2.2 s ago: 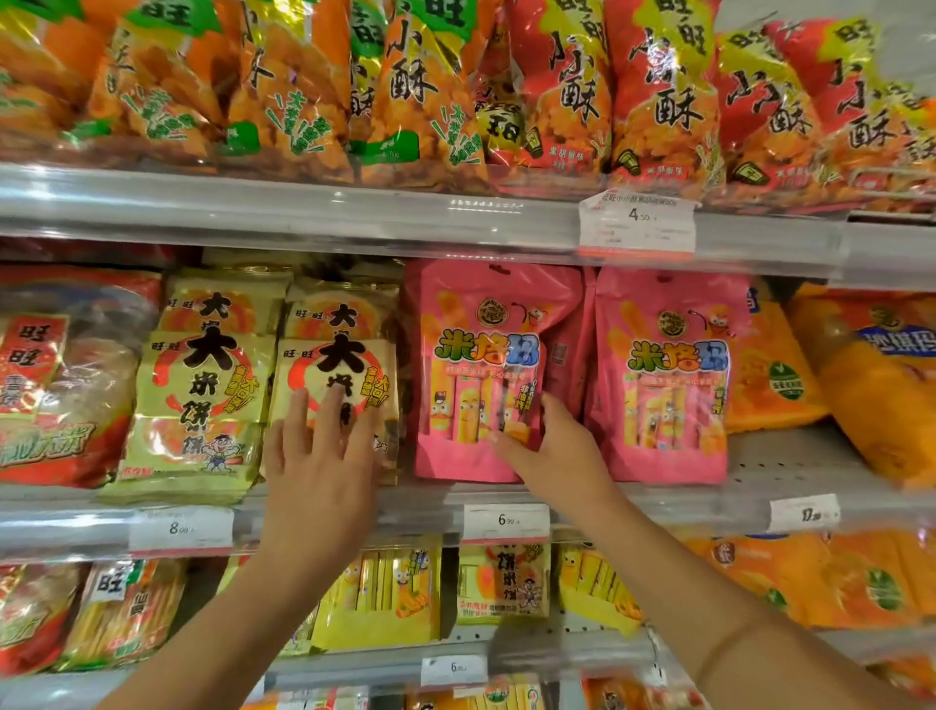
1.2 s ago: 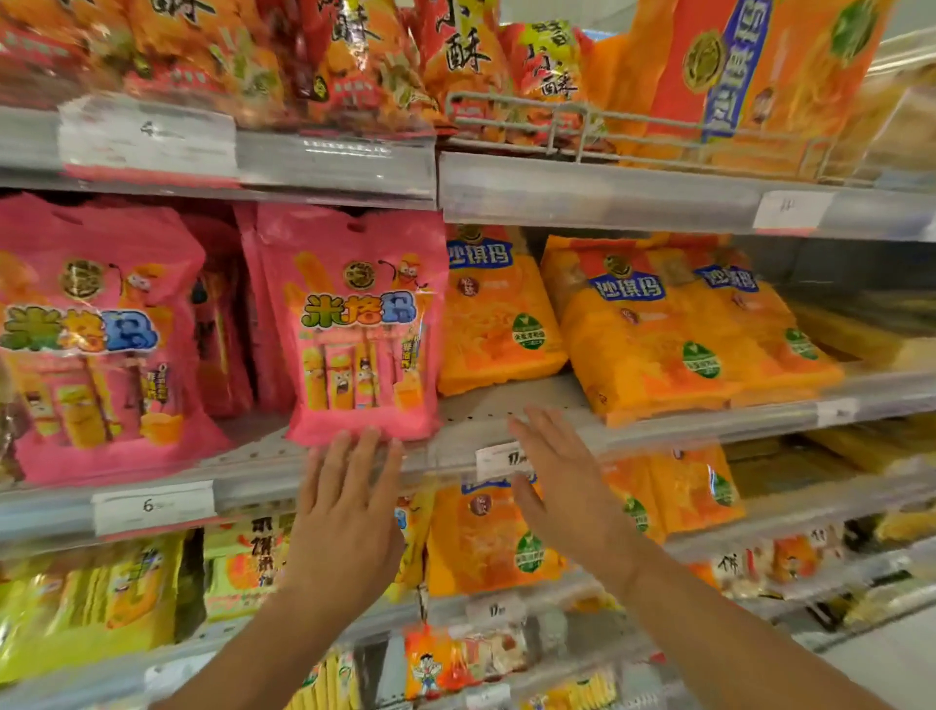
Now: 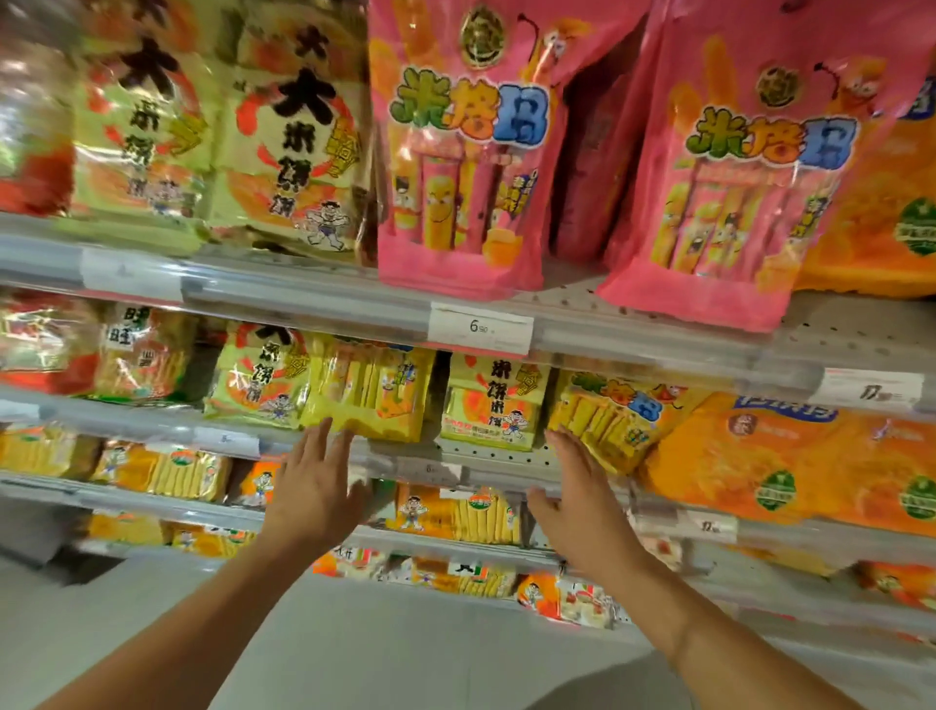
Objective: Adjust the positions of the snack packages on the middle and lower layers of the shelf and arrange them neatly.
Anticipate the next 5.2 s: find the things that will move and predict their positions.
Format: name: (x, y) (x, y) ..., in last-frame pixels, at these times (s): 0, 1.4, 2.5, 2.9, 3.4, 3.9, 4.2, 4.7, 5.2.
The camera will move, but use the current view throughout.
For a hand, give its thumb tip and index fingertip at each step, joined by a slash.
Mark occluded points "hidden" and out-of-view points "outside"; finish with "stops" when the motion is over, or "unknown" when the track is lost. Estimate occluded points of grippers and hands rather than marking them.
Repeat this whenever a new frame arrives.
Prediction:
yellow Migema rice stick bag: (369, 389) (186, 401) (445, 428) (496, 395) (487, 397) stops
pale green rice cracker bag: (494, 398) (417, 392) (349, 383) stops
left hand: (368, 478)/(348, 422) (194, 471)/(140, 466) (411, 478)/(388, 420) (342, 511)/(346, 465) (313, 527)/(305, 484) (77, 597)/(82, 555) outside outside outside
right hand: (526, 484)/(544, 425) (421, 406)/(451, 389) (454, 467)/(475, 436) (499, 414)/(530, 408) (480, 488)/(512, 441) (278, 527)/(279, 467) (120, 492)/(135, 436) (72, 440)/(80, 389) (76, 454)/(94, 406)

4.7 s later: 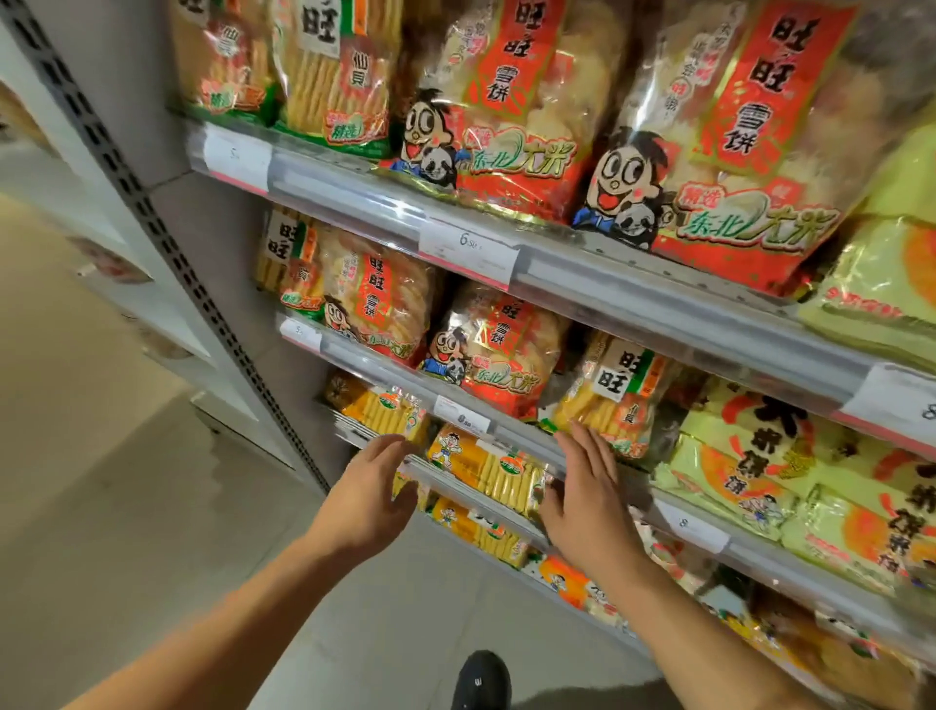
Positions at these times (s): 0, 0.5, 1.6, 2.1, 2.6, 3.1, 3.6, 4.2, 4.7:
small clear and red snow cracker bag: (373, 296) (373, 296) (392, 298) (254, 354) (176, 358) (184, 364) (384, 416) (620, 397) (603, 394)
small green-trimmed senbei bag: (614, 392) (614, 392) (591, 390) (434, 336) (359, 282) (354, 275) (352, 285) stops
left hand: (411, 484)/(423, 445) (433, 441)/(459, 392) (384, 294)/(345, 260) (233, 385)/(207, 362) (163, 395)/(124, 374) (176, 403)/(150, 378) (374, 457)/(357, 415) (456, 458)/(471, 394) (445, 456)/(459, 387)
right hand: (552, 484)/(558, 427) (543, 494)/(552, 441) (592, 390)/(614, 397) (418, 352)/(455, 344) (350, 308)/(393, 300) (342, 316)/(393, 297) (376, 479)/(433, 460) (656, 414)/(691, 408) (651, 413)/(671, 412)

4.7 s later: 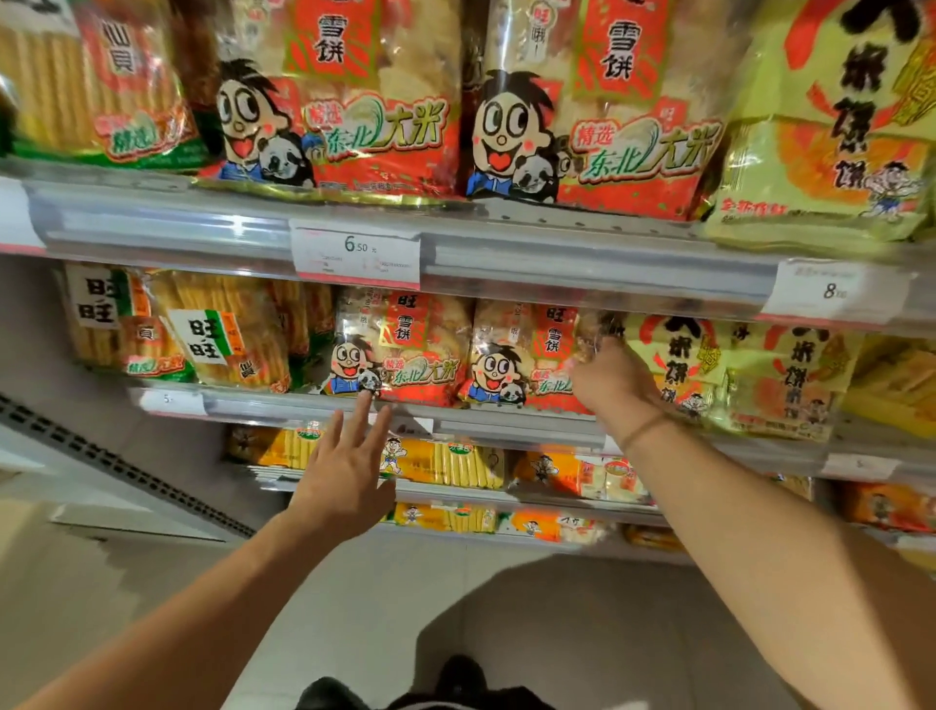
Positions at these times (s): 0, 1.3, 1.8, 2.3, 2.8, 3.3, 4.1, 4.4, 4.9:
small clear and red snow cracker bag: (534, 356) (564, 369) stops
large red-orange snow cracker bag: (581, 474) (581, 474) (586, 441) (611, 486) outside outside outside outside outside
left hand: (398, 474)/(387, 397) (549, 580)/(530, 529) (541, 617)/(546, 594) (546, 618)/(554, 595) (673, 676)/(652, 664) outside outside outside unknown
right hand: (578, 356)/(594, 348) (696, 547)/(682, 497) (622, 457)/(652, 450) (654, 476)/(667, 472) outside outside outside outside outside

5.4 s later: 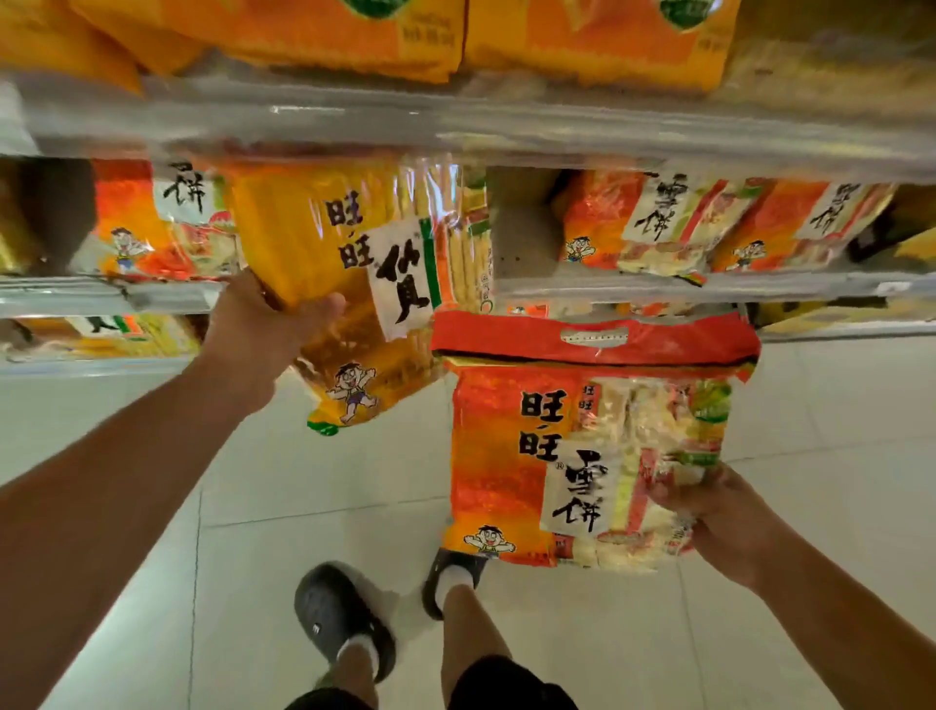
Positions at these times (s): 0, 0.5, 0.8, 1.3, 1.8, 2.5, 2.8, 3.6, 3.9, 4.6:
large red-orange snow cracker bag: (585, 439) (481, 344) (472, 224) (472, 193) (472, 191) (462, 205) stops
large yellow-orange senbei bag: (366, 285) (296, 527) (326, 519) (398, 466) (380, 445) outside outside outside outside outside
left hand: (343, 296)/(300, 272) (264, 557)/(224, 550) (306, 556)/(268, 555) (377, 515)/(341, 501) (358, 482)/(314, 467) outside outside outside outside outside
right hand: (651, 504)/(635, 465) (535, 373)/(530, 350) (551, 269)/(531, 238) (545, 221)/(530, 194) (526, 240)/(539, 226) (5, 621)/(53, 573) outside outside outside outside

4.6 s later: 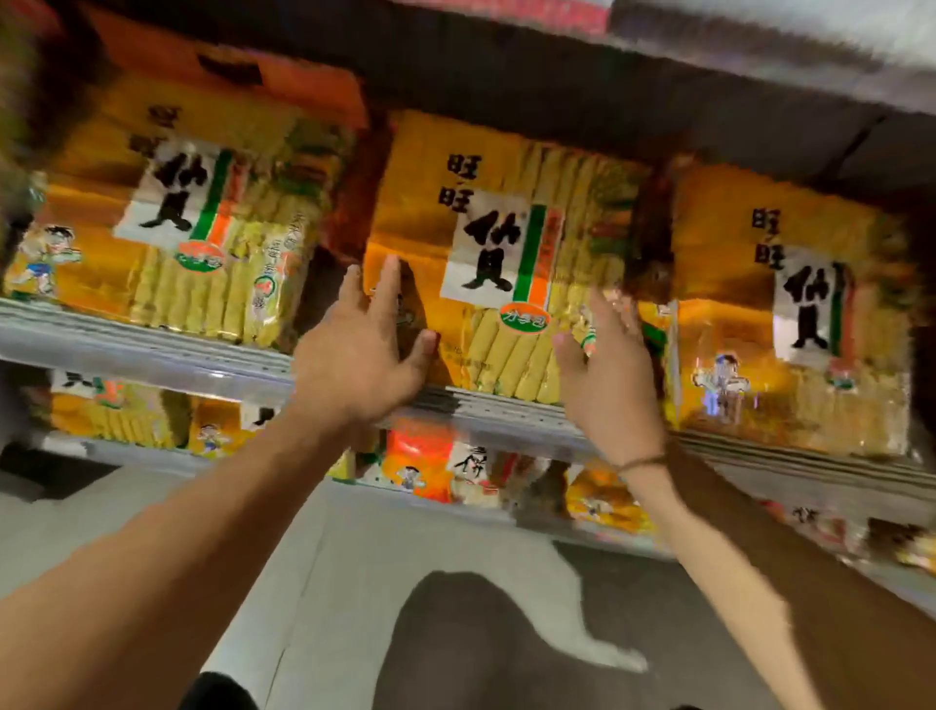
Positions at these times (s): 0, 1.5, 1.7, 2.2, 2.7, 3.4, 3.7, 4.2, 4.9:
large yellow-orange senbei bag: (505, 256) (503, 284) (503, 284) (503, 284) (503, 284) (503, 284) (503, 284) hidden hidden
large red-orange snow cracker bag: (446, 466) (464, 461) (467, 460) (456, 478) outside hidden hidden outside outside
left hand: (434, 325)/(389, 249) (412, 345)/(407, 299) (422, 350)/(412, 307) (449, 535)/(379, 445) outside unknown
right hand: (562, 333)/(598, 287) (546, 442)/(544, 445) (553, 465)/(554, 475) (561, 547)/(568, 556) outside unknown

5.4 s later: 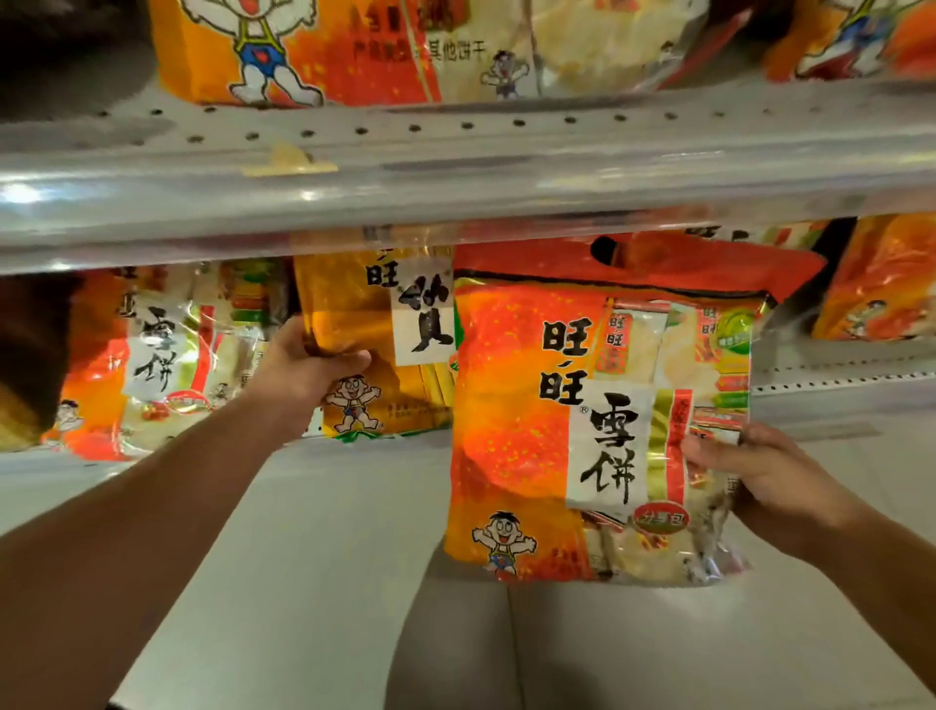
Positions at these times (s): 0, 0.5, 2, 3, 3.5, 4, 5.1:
large red-orange snow cracker bag: (607, 410) (504, 309) (367, 304) (367, 304) (367, 304) (367, 304) hidden
large yellow-orange senbei bag: (383, 337) (348, 539) (136, 487) (19, 565) (46, 570) (70, 621) outside
large red-orange snow cracker bag: (168, 359) (168, 359) (168, 280) (215, 266) (211, 283) (192, 317) (192, 317)
left hand: (372, 359)/(348, 324) (294, 639)/(268, 573) (0, 626)/(20, 548) outside outside outside outside
right hand: (684, 453)/(663, 419) (567, 289)/(567, 282) (279, 389)/(280, 383) (260, 315)/(262, 310) (257, 299)/(270, 291) (93, 638)/(164, 569) outside

